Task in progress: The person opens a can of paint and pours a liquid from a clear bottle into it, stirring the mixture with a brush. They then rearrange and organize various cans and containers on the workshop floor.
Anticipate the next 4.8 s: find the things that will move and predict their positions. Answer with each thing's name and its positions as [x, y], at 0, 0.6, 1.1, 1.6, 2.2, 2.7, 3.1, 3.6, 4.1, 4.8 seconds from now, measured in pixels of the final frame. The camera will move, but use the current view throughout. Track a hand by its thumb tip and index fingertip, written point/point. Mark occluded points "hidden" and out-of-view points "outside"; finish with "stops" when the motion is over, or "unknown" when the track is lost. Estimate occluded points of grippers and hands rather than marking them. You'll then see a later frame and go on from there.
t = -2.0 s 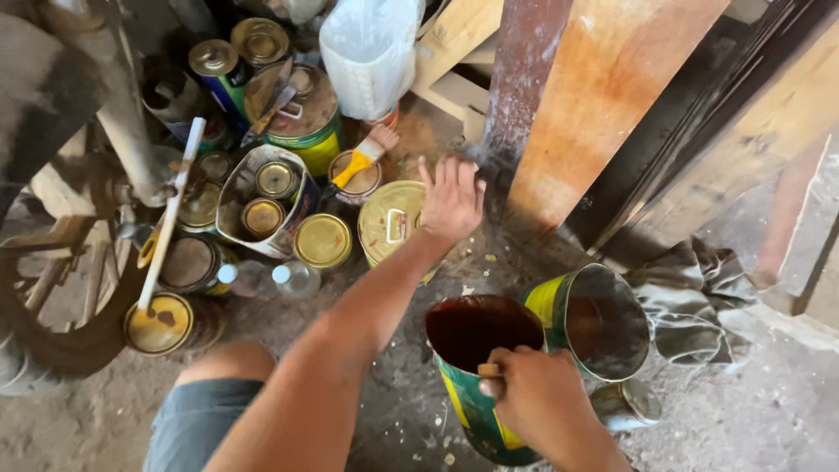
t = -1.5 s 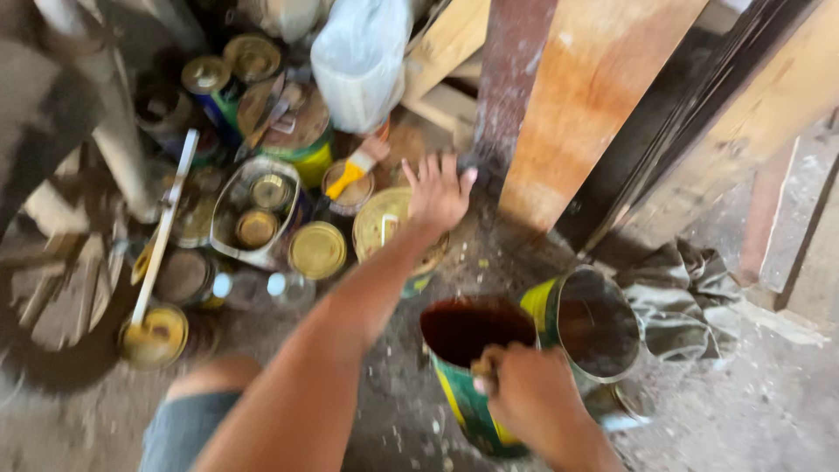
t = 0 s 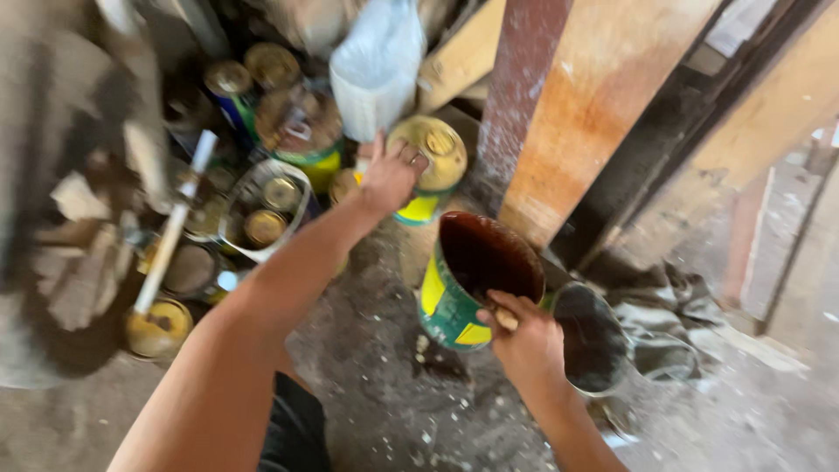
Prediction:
large green and yellow can with gold lid: [425, 168] [416, 206] stops
open green can with red-brown paint and wooden stirrer: [475, 282] [428, 119] [433, 149] stops
open green and yellow can with dark metal interior: [586, 338] [586, 338] [586, 338] [586, 338] [586, 338] [586, 338] [577, 345] [538, 346] [478, 349] [440, 342]
small orange paint can: [335, 270] [335, 270] [335, 270] [336, 281] [446, 323] [438, 321] stops
small round gold lid: [334, 262] [334, 262] [334, 262] [333, 276] [441, 317] [437, 301] [434, 287] [379, 231] [404, 248] [410, 251]
left hand: [407, 197]/[420, 163] [360, 211]/[342, 185] [337, 237]/[318, 210] [335, 277]/[327, 240] [423, 352]/[441, 290] [439, 339]/[460, 301] [441, 319]/[430, 250] [396, 268]/[371, 198] [415, 284]/[398, 217] [418, 288]/[409, 220]
right hand: [481, 313]/[491, 295] [430, 128]/[440, 119] [465, 175]/[484, 121] [704, 380]/[733, 369] [563, 421]/[604, 397] [564, 405]/[586, 390] [576, 390]/[588, 393] [573, 394]/[584, 396] [549, 396]/[554, 390] [525, 376]/[529, 365]

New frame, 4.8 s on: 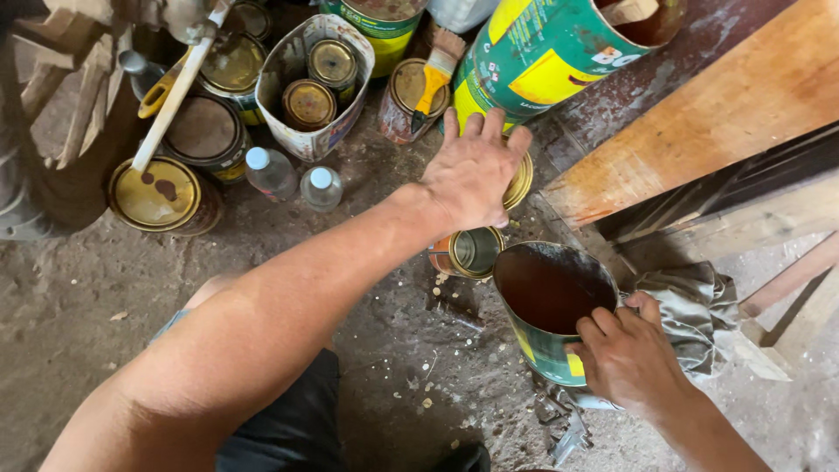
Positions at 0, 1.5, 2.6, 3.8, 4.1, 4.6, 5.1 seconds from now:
right hand: [575, 346]/[585, 336] [569, 344]/[588, 329] [563, 339]/[581, 322] [565, 335]/[582, 319] stops

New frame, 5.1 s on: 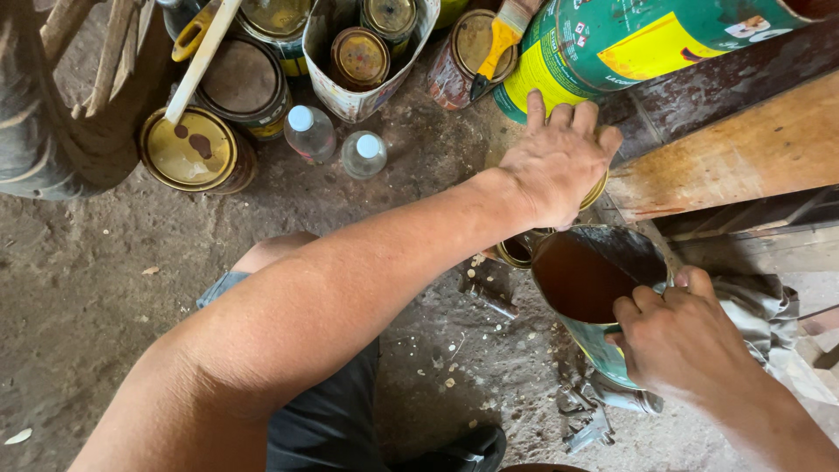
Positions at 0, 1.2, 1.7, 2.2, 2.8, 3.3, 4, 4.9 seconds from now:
open green and yellow can with dark metal interior: [600, 294] [601, 292] [597, 290] [606, 291] [621, 273] [619, 279] [645, 292] [645, 292]
small orange paint can: [518, 246] [518, 246] [518, 246] [518, 246] [518, 246] [518, 246] [518, 246] [485, 242]
small round gold lid: [590, 182] [583, 187] [579, 189] [569, 195] [561, 225] [551, 246] [538, 240] [529, 232]
left hand: [557, 215]/[597, 134] [549, 214]/[591, 137] [545, 213]/[588, 137] [537, 226]/[583, 146] [526, 256]/[581, 166] [508, 264]/[570, 208] [503, 269]/[547, 197] [583, 198]/[566, 159]
right hand: [613, 338]/[634, 323] [614, 338]/[639, 324] [610, 336]/[635, 323] [639, 346]/[641, 335] [624, 340]/[632, 337] [616, 341]/[629, 339] [536, 274]/[559, 252] [487, 247]/[480, 269]

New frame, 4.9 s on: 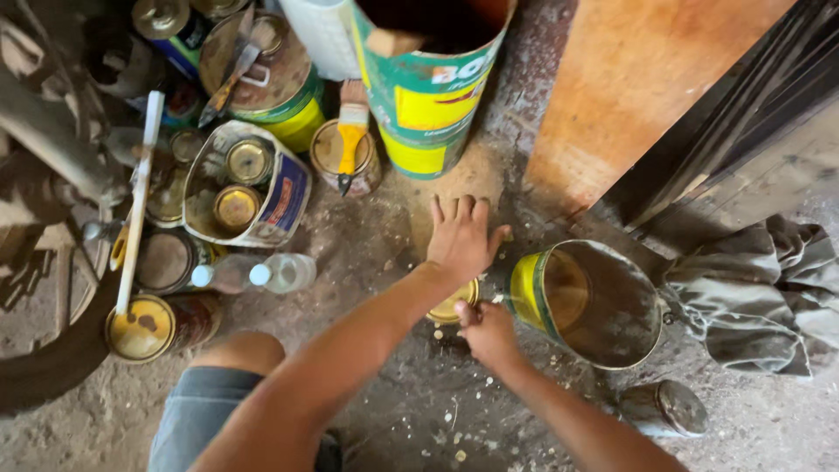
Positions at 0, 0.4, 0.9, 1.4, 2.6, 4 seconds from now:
small orange paint can: [451, 302] [448, 295] [446, 286] [433, 305] stops
left hand: [506, 230]/[477, 203] [499, 226]/[481, 210] [515, 166]/[494, 127] [526, 250]/[498, 200] [452, 365]/[469, 308] [403, 280]/[406, 259]
right hand: [459, 304]/[466, 326] [448, 305]/[456, 319] [453, 295]/[459, 312] [432, 374]/[457, 371] [447, 336]/[418, 261] [470, 205]/[468, 202]

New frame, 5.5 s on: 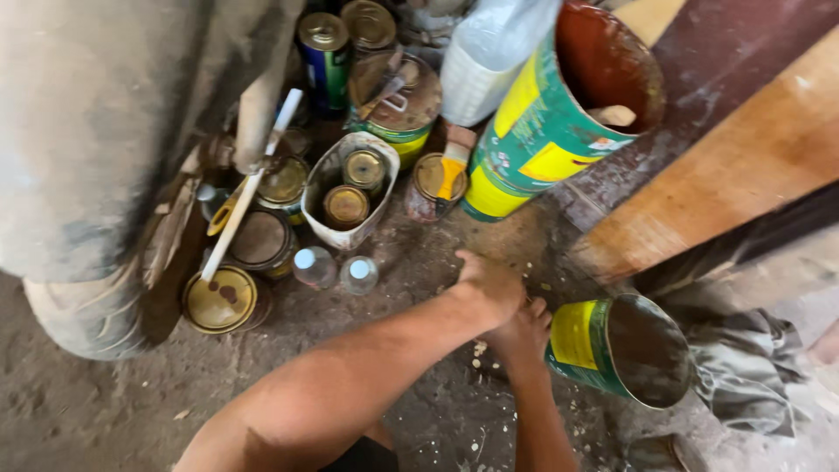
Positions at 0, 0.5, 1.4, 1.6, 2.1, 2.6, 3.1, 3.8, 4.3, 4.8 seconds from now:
small orange paint can: hidden [531, 244] [505, 321] [505, 321] [505, 321] [487, 315] [536, 238] [519, 294] [519, 294] [528, 270]
small round gold lid: hidden [546, 232] [511, 319] [511, 319] [511, 319] [490, 311] [544, 227] [528, 289] [528, 289] [536, 263]
left hand: [508, 306]/[507, 295] [486, 303]/[488, 277] [481, 285]/[479, 261] [482, 284]/[478, 266] [484, 289]/[482, 274] [487, 293]/[483, 277] [470, 293]/[471, 271] [484, 289]/[482, 274] [484, 293]/[482, 272] [474, 291]/[476, 268]
right hand: [476, 331]/[517, 290] [516, 240]/[576, 219] [527, 252]/[551, 240] [569, 240]/[571, 229] [501, 271]/[523, 248] [472, 332]/[498, 282] [516, 237]/[559, 215] [605, 246]/[623, 230] [500, 274]/[535, 243] [507, 271]/[555, 237]

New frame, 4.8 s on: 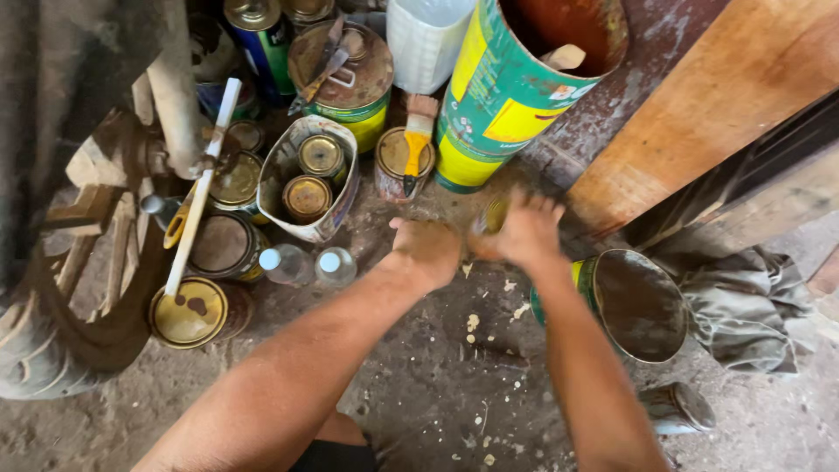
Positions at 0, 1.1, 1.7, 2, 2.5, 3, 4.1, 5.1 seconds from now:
small orange paint can: [490, 226] [528, 196] stops
small round gold lid: [496, 216] [539, 188] stops
small clear bottle with pale blue cap: [287, 264] [287, 264] [272, 306] [390, 316] [442, 254] [385, 290] [284, 267] [284, 267]
brown can with paint-stained gold lid: [198, 312] [198, 312] [198, 312] hidden hidden hidden [205, 311] [492, 346]
left hand: [442, 257]/[442, 233] [290, 253]/[245, 201] [276, 304]/[258, 296] [378, 308]/[374, 288] [430, 257]/[435, 242] [367, 284]/[354, 275] [243, 310]/[148, 299] [476, 404]/[467, 302]
right hand: [476, 230]/[521, 187] [483, 371]/[466, 335] [500, 392]/[482, 368] [470, 405]/[458, 384] [465, 401]/[462, 385] [507, 382]/[494, 366] [485, 399]/[465, 378] [468, 398]/[495, 293]

